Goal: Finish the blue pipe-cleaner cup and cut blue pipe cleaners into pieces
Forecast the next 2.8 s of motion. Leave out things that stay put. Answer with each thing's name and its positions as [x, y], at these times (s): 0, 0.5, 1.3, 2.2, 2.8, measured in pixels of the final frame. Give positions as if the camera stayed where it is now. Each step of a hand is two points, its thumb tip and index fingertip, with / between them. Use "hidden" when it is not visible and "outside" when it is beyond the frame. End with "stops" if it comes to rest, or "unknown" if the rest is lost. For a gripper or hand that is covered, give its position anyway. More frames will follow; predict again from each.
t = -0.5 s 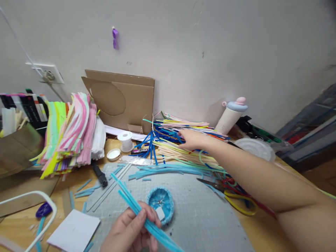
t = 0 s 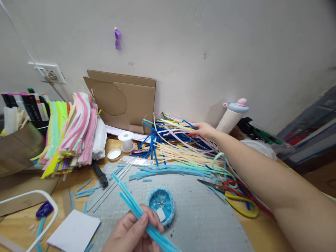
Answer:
small bunch of light blue pipe cleaners: [170, 172] [170, 172] [170, 161] [174, 227] outside
pile of multicolored pipe cleaners: [181, 138] [183, 140] [188, 148] stops
right hand: [189, 133]/[188, 131] [186, 135]/[184, 129] [177, 161]/[177, 161] [165, 227]/[165, 239] outside

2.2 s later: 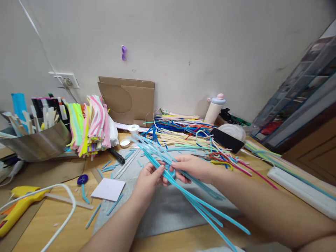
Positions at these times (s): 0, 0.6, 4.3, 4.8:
small bunch of light blue pipe cleaners: [176, 165] [182, 183] hidden hidden
left hand: [168, 165]/[166, 165] [174, 171]/[171, 174] [183, 185]/[180, 189] [183, 185]/[179, 187]
right hand: [171, 164]/[172, 172] [177, 180]/[178, 191] unknown

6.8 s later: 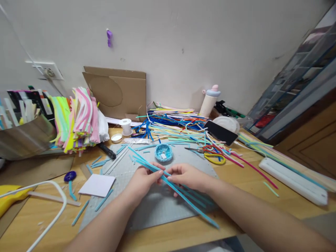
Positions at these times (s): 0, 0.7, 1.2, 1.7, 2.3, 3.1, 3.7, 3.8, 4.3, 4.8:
bunch of light blue pipe cleaners: [169, 182] [156, 170] [164, 166] stops
single light blue pipe cleaner: hidden [187, 149] [181, 160] [159, 206] [149, 215] [152, 205] [152, 205] [154, 203] [168, 209] [168, 192]
left hand: [166, 171]/[164, 169] [150, 165]/[149, 161] [129, 154]/[114, 149] outside [109, 230]/[113, 201] [110, 209]/[111, 190] [146, 209]/[151, 206] [146, 206]/[149, 205] [150, 213]/[156, 209] [145, 205]/[149, 198]
right hand: [165, 179]/[163, 181] [185, 148]/[181, 150] [180, 160]/[178, 164] [168, 206]/[154, 206] [152, 218]/[140, 218] [154, 209]/[143, 207] [153, 207]/[151, 209] [157, 203]/[158, 206] [206, 202]/[212, 213] [208, 187]/[209, 196]

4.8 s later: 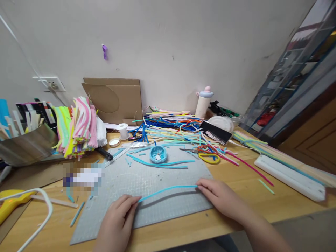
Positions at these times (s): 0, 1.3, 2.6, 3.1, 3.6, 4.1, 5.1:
single light blue pipe cleaner: [160, 192] [156, 202] [150, 210] [151, 210] [149, 210] stops
left hand: [138, 205]/[143, 198] [115, 224]/[121, 210] [117, 220]/[118, 214] unknown
right hand: [199, 186]/[200, 195] [197, 186]/[193, 189] [163, 211]/[149, 207] [135, 221]/[126, 216] [147, 175]/[145, 185] [145, 176]/[144, 180] [150, 196]/[150, 201]

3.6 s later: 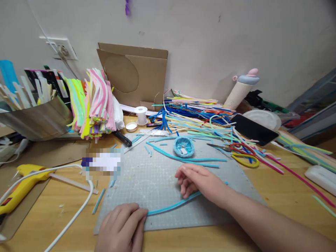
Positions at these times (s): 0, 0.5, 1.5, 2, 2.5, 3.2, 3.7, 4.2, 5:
single light blue pipe cleaner: [178, 210] [176, 210] [177, 208] [176, 207] [176, 208] [176, 205] [173, 208] [142, 221] [126, 228]
right hand: [179, 172]/[174, 182] [178, 173]/[173, 176] [178, 194]/[178, 200] [176, 193]/[176, 198] [177, 196]/[178, 200] [186, 163]/[184, 162] [171, 206]/[163, 195] [158, 226]/[150, 227] [137, 233]/[128, 233]

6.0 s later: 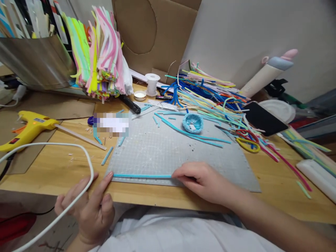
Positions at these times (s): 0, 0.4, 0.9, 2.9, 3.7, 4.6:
single light blue pipe cleaner: [169, 176] [170, 180] [169, 180] [176, 175] [225, 120] outside
left hand: [108, 192]/[109, 173] [108, 192]/[109, 173] [108, 191]/[110, 175] [110, 197]/[109, 190] [231, 134]/[223, 133] [233, 162]/[233, 150]
right hand: [183, 179]/[173, 182] [181, 181]/[174, 186] [179, 182]/[174, 187] [184, 181]/[181, 183] [225, 135]/[218, 133] [327, 118]/[327, 122]

